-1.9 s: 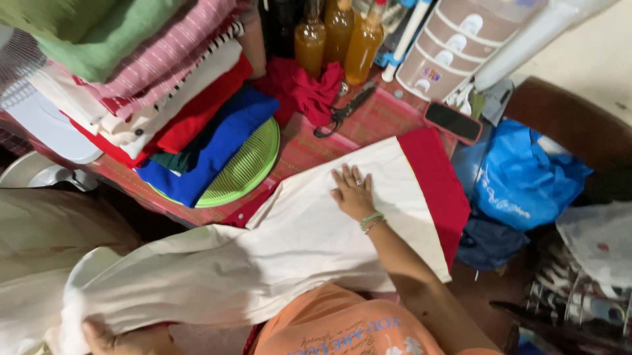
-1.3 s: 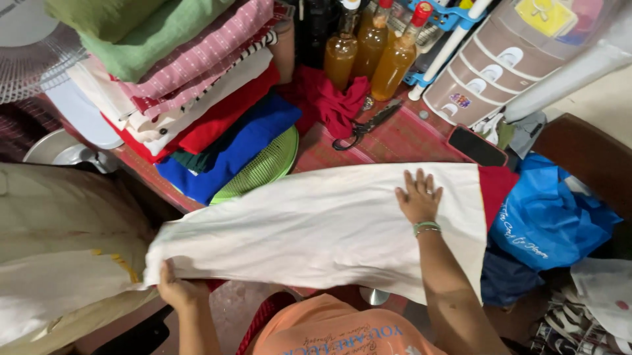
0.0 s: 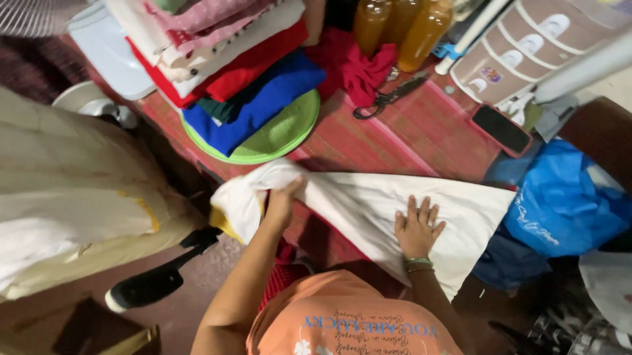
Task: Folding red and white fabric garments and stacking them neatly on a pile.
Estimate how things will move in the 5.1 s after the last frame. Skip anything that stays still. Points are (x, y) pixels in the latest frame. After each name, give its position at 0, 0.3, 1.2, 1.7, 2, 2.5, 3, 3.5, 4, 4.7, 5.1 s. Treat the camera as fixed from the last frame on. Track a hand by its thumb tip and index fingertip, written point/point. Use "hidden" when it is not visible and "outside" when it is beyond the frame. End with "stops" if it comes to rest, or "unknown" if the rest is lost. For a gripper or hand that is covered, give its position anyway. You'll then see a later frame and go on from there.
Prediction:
red and white garment with yellow trim: (380, 215) (369, 196) (373, 221) (376, 208) (394, 196) (404, 202) (410, 203) (417, 204) (418, 200) (402, 209) (402, 206)
left hand: (304, 178)/(297, 169) (347, 200)/(329, 192) (284, 230)/(281, 229) (310, 198)/(311, 173) (292, 175)/(290, 167) (329, 197)/(319, 184) (334, 169)/(329, 170) (362, 170)/(362, 149) (376, 185)/(359, 173) (338, 199)/(348, 198) (344, 208)/(349, 190)
right hand: (398, 215)/(412, 199) (442, 226)/(458, 214) (455, 223)/(470, 209) (407, 209)/(419, 195) (433, 206)/(448, 195) (354, 225)/(359, 203) (389, 199)/(394, 183) (388, 205)/(392, 184) (436, 188)/(431, 189) (412, 196)/(403, 190) (394, 196)/(393, 190)

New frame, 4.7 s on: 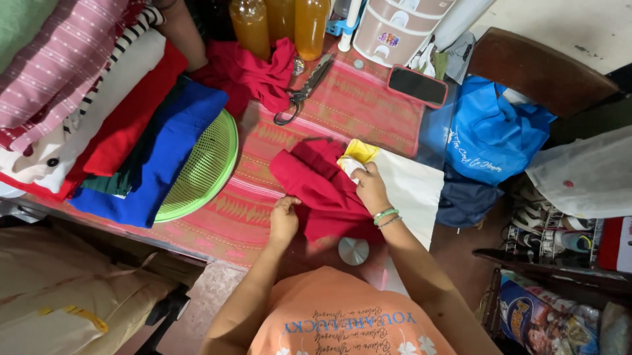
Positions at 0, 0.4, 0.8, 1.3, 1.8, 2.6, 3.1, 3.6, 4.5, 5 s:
red and white garment with yellow trim: (355, 192) (354, 190) (356, 183) (361, 186) (373, 189) (370, 191) (370, 192) (371, 188) (371, 188) (373, 193)
left hand: (291, 206)/(300, 201) (300, 213)/(298, 194) (310, 225)/(306, 182) (325, 216)/(322, 172) (336, 197)/(329, 163) (334, 189)/(330, 176) (333, 205)/(322, 171) (335, 207)/(333, 180) (333, 210)/(331, 188) (338, 207)/(339, 194)
right hand: (360, 175)/(350, 173) (344, 181)/(341, 176) (400, 122)/(404, 118) (372, 146)/(379, 143) (341, 194)/(343, 185) (338, 207)/(337, 204) (338, 207)/(338, 204) (339, 202)/(340, 196) (345, 198)/(345, 193) (341, 206)/(341, 200)

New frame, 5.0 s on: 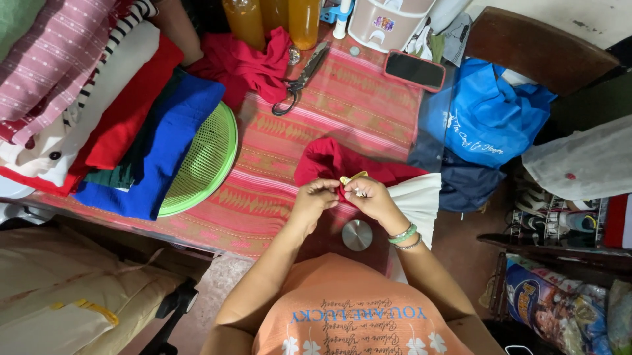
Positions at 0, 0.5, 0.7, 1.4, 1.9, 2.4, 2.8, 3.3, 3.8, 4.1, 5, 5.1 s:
red and white garment with yellow trim: (373, 179) (372, 179) (372, 179) (366, 185) (387, 176) (386, 191) (386, 190) (386, 190) (386, 189) (386, 190) (480, 238) (499, 251)
left hand: (339, 195)/(340, 183) (337, 193)/(339, 184) (340, 188)/(340, 184) (332, 199)/(342, 189) (332, 192)/(334, 166) (344, 196)/(337, 178) (344, 200)/(337, 183) (346, 204)/(342, 187) (348, 198)/(340, 183) (348, 196)/(340, 181) (452, 251)/(451, 240) (465, 250)/(465, 238)
right hand: (341, 194)/(342, 188) (341, 194)/(340, 190) (342, 193)/(340, 191) (375, 171)/(370, 156) (384, 134)/(386, 119) (366, 175)/(345, 153) (343, 188)/(344, 157) (358, 173)/(348, 155) (378, 168)/(350, 155) (346, 213)/(350, 176) (509, 226)/(525, 214) (533, 246)/(549, 235)

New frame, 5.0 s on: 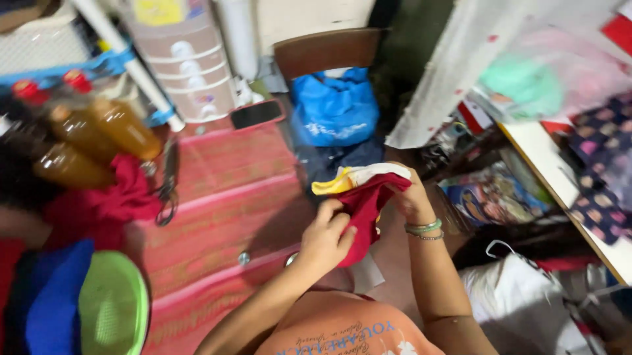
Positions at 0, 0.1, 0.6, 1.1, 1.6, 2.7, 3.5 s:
red and white garment with yellow trim: (363, 205) (380, 205) (420, 212) (435, 249) (437, 255) (446, 239) (434, 226)
left hand: (354, 229)/(348, 222) (360, 222)/(353, 214) (386, 215)/(374, 211) (429, 248)/(427, 237) (423, 250)/(419, 241) (455, 262)/(429, 251) (414, 204)/(447, 221)
right hand: (372, 184)/(377, 168) (394, 185)/(398, 171) (442, 198)/(447, 185) (471, 216)/(471, 204) (470, 222)/(472, 210) (468, 216)/(472, 200) (468, 223)/(471, 204)

